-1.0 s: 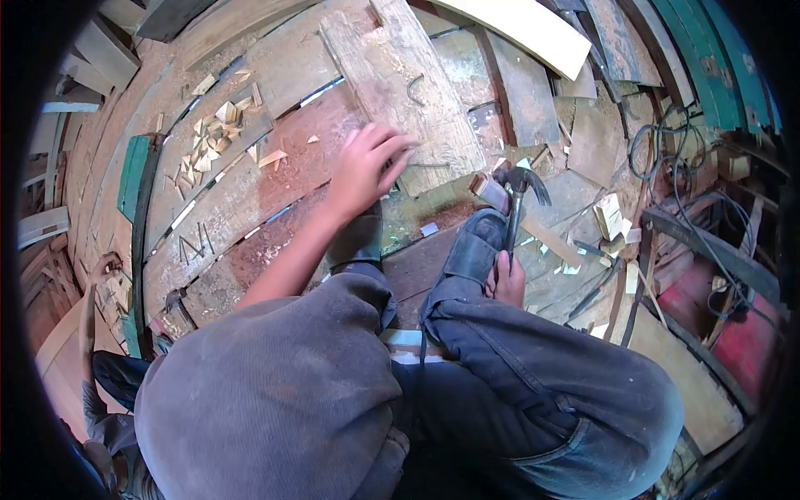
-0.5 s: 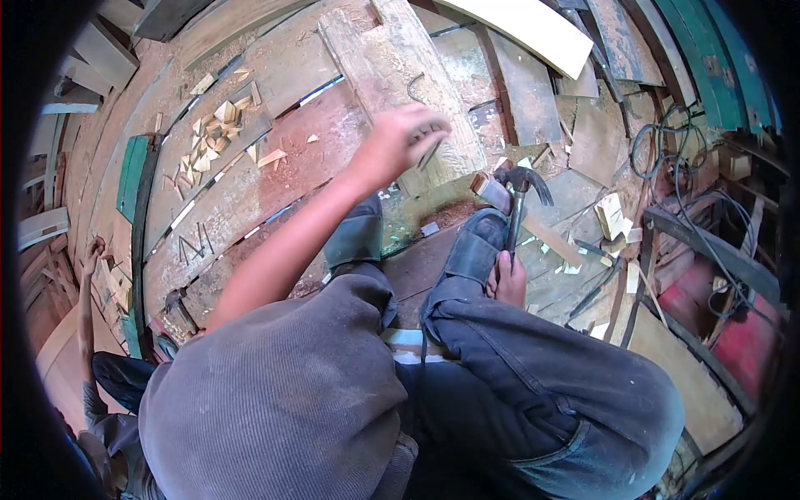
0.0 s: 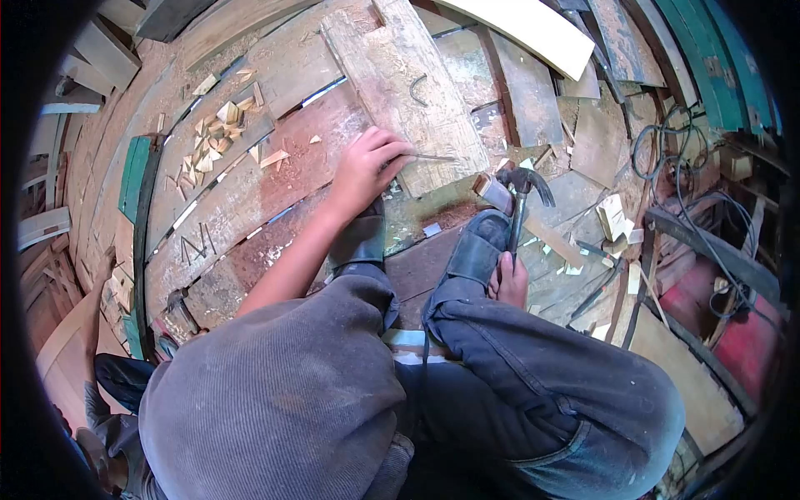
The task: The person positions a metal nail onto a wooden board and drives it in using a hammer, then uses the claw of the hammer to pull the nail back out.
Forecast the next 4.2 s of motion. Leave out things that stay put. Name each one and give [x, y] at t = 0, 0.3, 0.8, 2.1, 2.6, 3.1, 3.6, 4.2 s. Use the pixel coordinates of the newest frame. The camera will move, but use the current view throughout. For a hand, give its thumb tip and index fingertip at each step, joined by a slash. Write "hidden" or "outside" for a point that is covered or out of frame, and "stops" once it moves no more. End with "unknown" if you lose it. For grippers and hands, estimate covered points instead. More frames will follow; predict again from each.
claw hammer with black handle: [518, 216] [521, 213] [500, 202] [469, 188] [477, 184] [505, 177] [530, 185] [523, 185]
long metal nail: [431, 157] [438, 149] [435, 149] [430, 151] [429, 150] [438, 142] [443, 157] [426, 136]
left hand: [410, 160]/[410, 151] [419, 161]/[416, 150] [421, 161]/[417, 151] [414, 158]/[415, 147] [417, 157]/[415, 147] [424, 158]/[418, 150] [443, 130]/[470, 135] [401, 144]/[406, 132]
right hand: [507, 253]/[498, 268] [504, 260]/[503, 266] [487, 250]/[493, 244] [475, 238]/[480, 237] [479, 237]/[482, 239] [497, 236]/[493, 247] [520, 234]/[509, 248] [514, 235]/[504, 250]

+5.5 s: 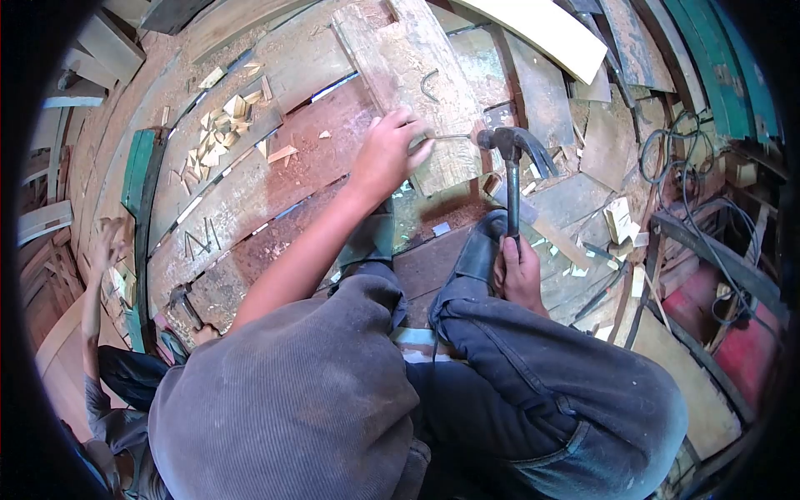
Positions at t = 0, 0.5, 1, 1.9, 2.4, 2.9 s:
claw hammer with black handle: [512, 185] [504, 183] [493, 178] [515, 191] [551, 189] [548, 186]

